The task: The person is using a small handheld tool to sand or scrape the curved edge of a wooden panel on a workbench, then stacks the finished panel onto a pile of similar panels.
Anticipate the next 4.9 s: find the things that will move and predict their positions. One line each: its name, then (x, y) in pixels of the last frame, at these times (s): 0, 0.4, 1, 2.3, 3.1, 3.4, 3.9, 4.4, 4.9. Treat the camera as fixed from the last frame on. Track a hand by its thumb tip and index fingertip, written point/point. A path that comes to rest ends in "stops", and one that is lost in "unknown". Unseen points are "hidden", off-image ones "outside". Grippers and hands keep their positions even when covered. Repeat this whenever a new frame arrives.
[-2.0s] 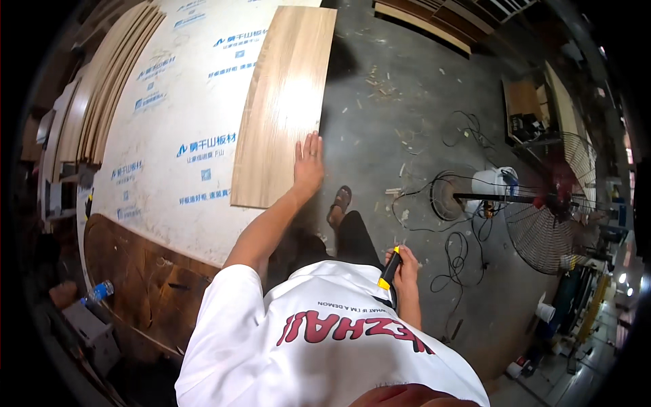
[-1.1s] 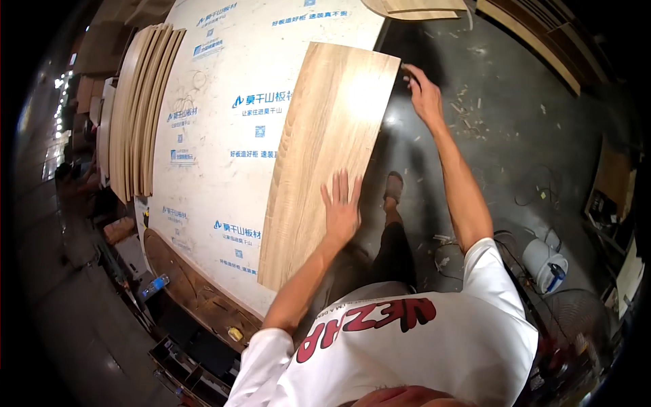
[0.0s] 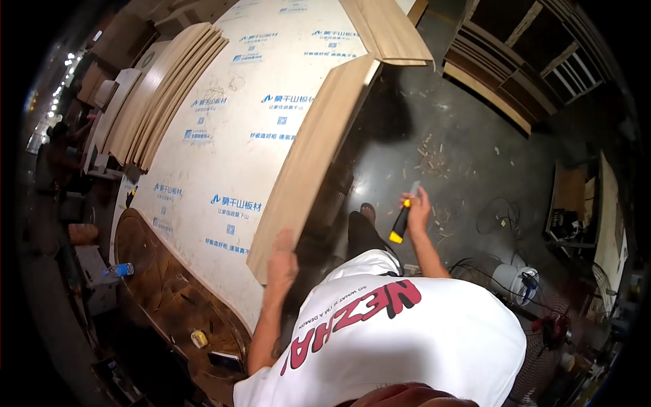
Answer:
light wood panel with rounded corner: (310, 158) (280, 141) (264, 116) (183, 84) (159, 79) (147, 89) stops
yellow and black utility knife: (403, 218) (379, 139) (344, 60) (344, 60) (344, 60) (344, 60) (362, 72) (417, 66) (422, 25)
light wood panel with rounded corner: (392, 25) (392, 25) (392, 25) (392, 25) (392, 25) (392, 25) (392, 25) (392, 25) (373, 9)
left hand: (291, 252)/(287, 229) (238, 202)/(235, 198) (243, 86)/(243, 94) (266, 161)/(252, 173) (267, 155)/(251, 165) (259, 154)/(243, 167) (312, 141)/(307, 144) (372, 76)/(380, 84) (381, 37)/(385, 43)
right hand: (410, 197)/(414, 188) (378, 126)/(374, 125) (351, 92)/(351, 86) (211, 66)/(208, 72) (185, 70)/(184, 77) (313, 75)/(317, 64) (362, 81)/(362, 82) (405, 67)/(406, 72) (404, 27)/(404, 33)

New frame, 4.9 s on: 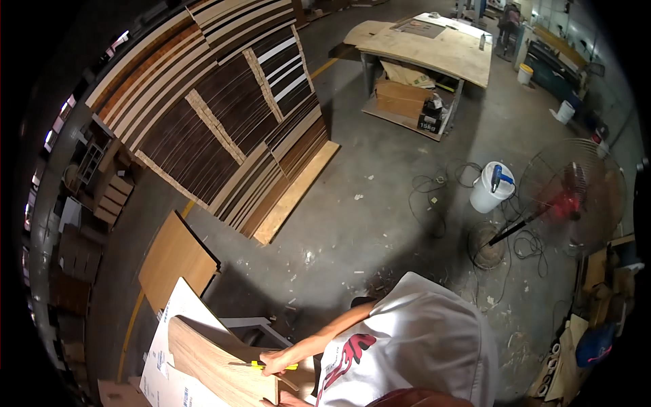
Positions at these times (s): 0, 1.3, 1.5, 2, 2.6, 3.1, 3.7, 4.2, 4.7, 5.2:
yellow and black utility knife: (267, 365) (337, 300) (399, 302) (463, 362) (466, 380) (418, 393) (418, 395) (419, 388) (429, 357) (424, 390)
light wood panel with rounded corner: (219, 366) outside outside outside outside outside outside outside outside outside
left hand: (269, 382)/(273, 374) outside outside outside outside outside outside unknown
right hand: (264, 374)/(267, 367) (314, 305)/(305, 305) (388, 306)/(382, 306) (451, 363)/(452, 359) (460, 386)/(456, 379) (422, 390)/(417, 385) (420, 394)/(414, 390) (425, 384)/(413, 384) (432, 356)/(425, 356) (420, 393)/(413, 387)

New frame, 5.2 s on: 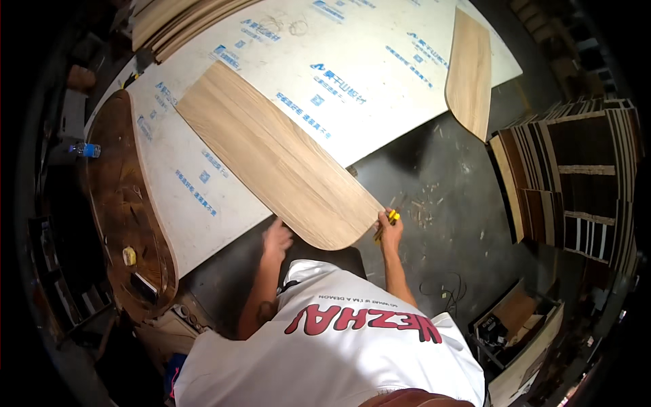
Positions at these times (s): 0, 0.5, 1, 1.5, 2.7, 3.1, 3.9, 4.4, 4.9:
yellow and black utility knife: (390, 220) (340, 282) (326, 280) (354, 265) (327, 277) (330, 274) (374, 249) (391, 224) (379, 186)
light wood panel with rounded corner: (277, 158) (269, 146) (297, 144) (302, 152) (320, 182) (318, 183) (312, 184) (316, 174) (313, 170)
left hand: (276, 215)/(278, 218) (319, 211)/(304, 217) (359, 176)/(352, 169) (359, 178)/(365, 164) (344, 168)/(348, 142) unknown
right hand: (379, 213)/(383, 208) (345, 263)/(340, 262) (335, 263)/(331, 268) (360, 250)/(355, 253) (317, 277)/(332, 277) (323, 277)/(336, 275) (370, 253)/(380, 247) (391, 232)/(395, 218) (383, 195)/(378, 180)

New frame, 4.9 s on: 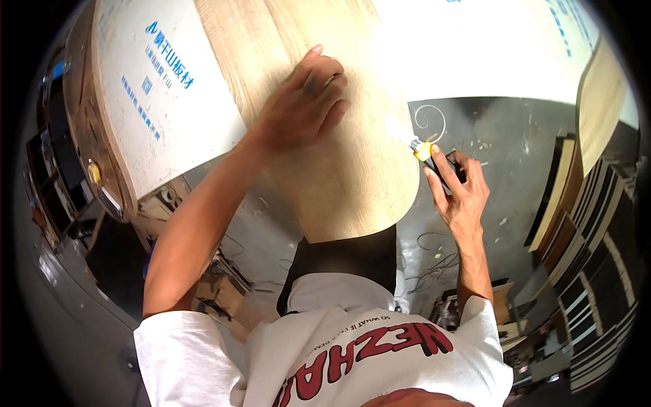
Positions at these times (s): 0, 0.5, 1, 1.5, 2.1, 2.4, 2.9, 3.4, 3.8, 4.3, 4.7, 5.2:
yellow and black utility knife: (429, 157) (410, 39) hidden outside (460, 170) (430, 113) (463, 156) hidden hidden hidden (477, 175) (350, 262)
light wood panel with rounded corner: (315, 86) (306, 53) (307, 8) (294, 12) (316, 63) (320, 80) (328, 108) (319, 114) (314, 113) (315, 98) (317, 94) (318, 105)
left hand: (342, 102)/(351, 82) (351, 111)/(348, 90) (355, 115)/(353, 114) (357, 120)/(373, 89) (352, 100)/(377, 65) unknown
right hand: (430, 172)/(434, 149) (414, 52)/(414, 28) unknown

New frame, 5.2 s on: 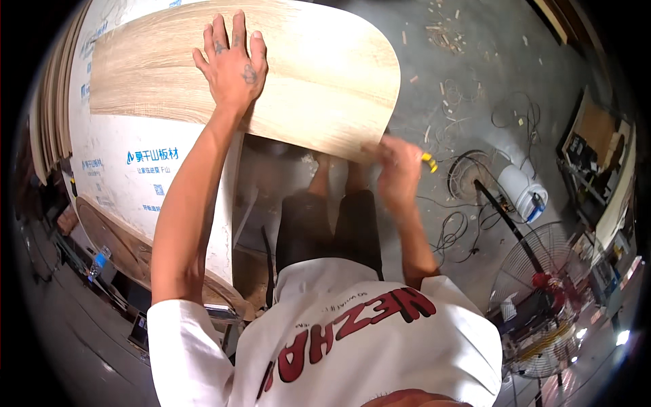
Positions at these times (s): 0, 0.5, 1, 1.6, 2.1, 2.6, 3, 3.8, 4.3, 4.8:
yellow and black utility knife: (423, 158) (425, 195) (418, 108) (377, 189) (347, 241) (357, 167) outside outside outside (378, 98)
light wood panel with rounded corner: (254, 76) (230, 66) (231, 58) (246, 92) (262, 67) (284, 39) (290, 35) (286, 30) (277, 39) (269, 77)
left hand: (259, 36)/(241, 12) (384, 143)/(399, 110) (317, 146)/(299, 118) (214, 85)/(188, 72) (228, 81)/(208, 59) (235, 73)/(217, 48) (228, 81)/(214, 56) (224, 86)/(210, 59) (221, 81)/(209, 54) (224, 58)/(212, 36)
right hand: (383, 158)/(371, 142) (450, 175)/(448, 164) (387, 71)/(392, 75) (315, 243)/(310, 235) (352, 230)/(338, 221) (340, 139)/(340, 126) outside outside outside (347, 73)/(328, 55)

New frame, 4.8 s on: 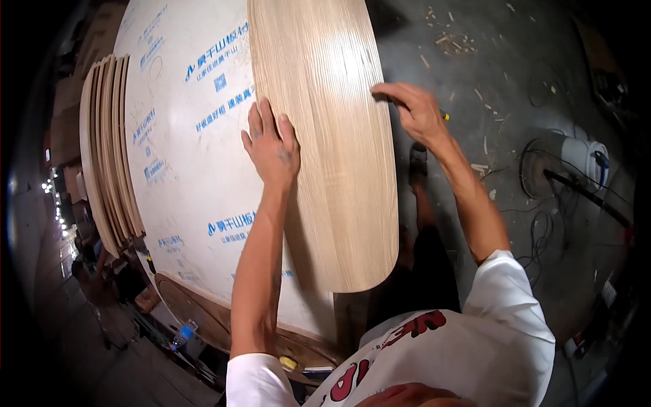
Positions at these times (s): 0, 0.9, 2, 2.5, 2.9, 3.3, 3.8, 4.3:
yellow and black utility knife: (432, 112) (410, 221) (418, 295) (448, 157) (408, 39) (421, 35) (484, 56) (446, 16)
light wood panel with rounded corner: (331, 127) (342, 170) (331, 117) (328, 107) (330, 109) (313, 131) (297, 128) (308, 111)
left hand: (283, 119)/(264, 102) (282, 112)/(258, 98) (286, 112)/(265, 98) (291, 124)/(270, 109) (331, 242)/(318, 265) (328, 277)/(332, 269) (269, 100)/(254, 108) (274, 83)/(250, 103)
right hand: (397, 100)/(375, 88) (410, 206)/(390, 199) (416, 293)/(412, 281) (434, 111)/(432, 117) (360, 17)/(373, 27) (371, 8)/(380, 23) (475, 62)/(471, 63) (439, 15)/(444, 18)

